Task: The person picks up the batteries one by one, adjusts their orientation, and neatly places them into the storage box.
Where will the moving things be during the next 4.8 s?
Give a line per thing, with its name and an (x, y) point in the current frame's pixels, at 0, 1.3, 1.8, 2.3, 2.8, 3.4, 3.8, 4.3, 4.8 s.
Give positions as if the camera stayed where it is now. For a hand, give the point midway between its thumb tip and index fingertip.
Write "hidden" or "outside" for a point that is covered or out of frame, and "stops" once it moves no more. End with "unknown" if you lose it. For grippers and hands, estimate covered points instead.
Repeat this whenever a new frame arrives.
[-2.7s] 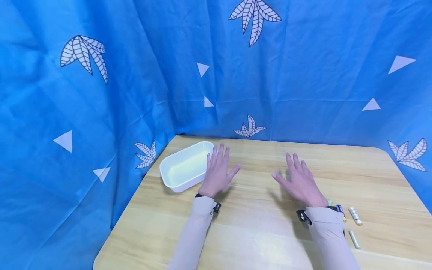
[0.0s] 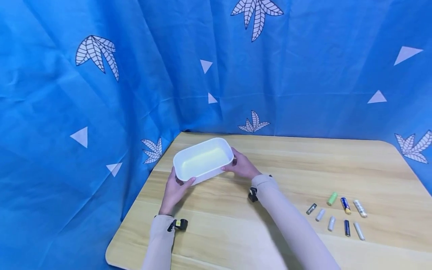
white plastic storage box: (203, 160) (240, 163) (252, 166) (262, 167) (264, 167) stops
left hand: (184, 171) (216, 169) (227, 169) (234, 170) (239, 167) stops
right hand: (221, 158) (258, 169) (271, 174) (281, 175) (284, 176) (287, 176) (287, 175) (288, 175) (291, 176)

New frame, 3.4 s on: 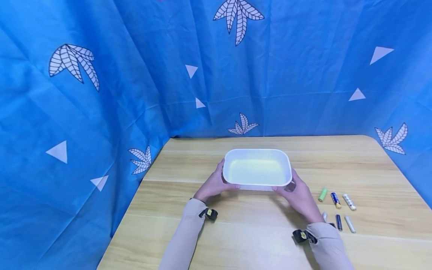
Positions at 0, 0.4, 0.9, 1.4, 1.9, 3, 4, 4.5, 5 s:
right hand: (278, 176) (278, 176) (279, 176) (282, 177) (303, 174) (334, 182) (329, 188) (325, 193) (321, 196)

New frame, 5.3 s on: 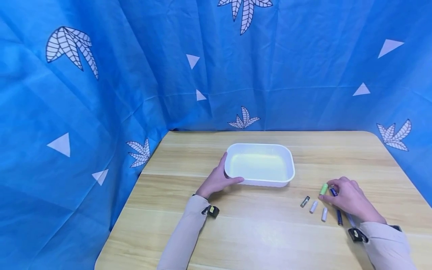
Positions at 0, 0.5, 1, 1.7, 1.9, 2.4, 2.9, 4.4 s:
green battery: (323, 189) (323, 189) (319, 185) (304, 171) (295, 167) (277, 160) (263, 153) (241, 152)
right hand: (323, 192) (320, 192) (316, 188) (301, 173) (292, 169) (275, 162) (261, 155) (238, 158)

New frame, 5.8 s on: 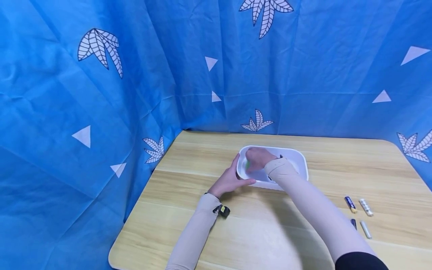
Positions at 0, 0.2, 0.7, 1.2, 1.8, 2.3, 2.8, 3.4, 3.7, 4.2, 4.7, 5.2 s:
right hand: (246, 169) (246, 170) (244, 170) (245, 171) (245, 171) (245, 170) (245, 171) (247, 161) (256, 152) (301, 150) (339, 170) (347, 182)

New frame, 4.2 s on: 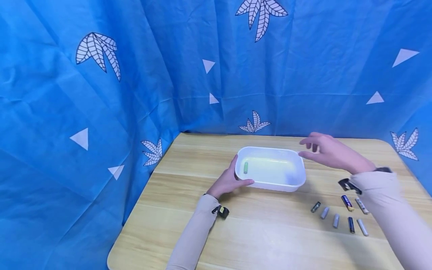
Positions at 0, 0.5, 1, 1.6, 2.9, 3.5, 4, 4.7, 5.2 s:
blue and gold battery: (347, 202) (347, 202) (347, 202) (347, 202) (349, 201) (349, 196) (346, 191) (337, 180) (324, 171)
right hand: (297, 151) (335, 170) (344, 182) (349, 198) (346, 205) (346, 200) (343, 194) (333, 182) (320, 174)

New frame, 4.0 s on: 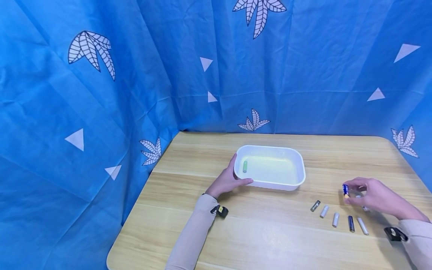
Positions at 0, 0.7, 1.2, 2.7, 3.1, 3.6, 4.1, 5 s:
blue and gold battery: (346, 191) (336, 180) (323, 172) (281, 153) (274, 152) (263, 153) (255, 156) (250, 163)
right hand: (342, 194) (332, 182) (319, 174) (278, 156) (269, 155) (258, 156) (251, 161) (245, 168)

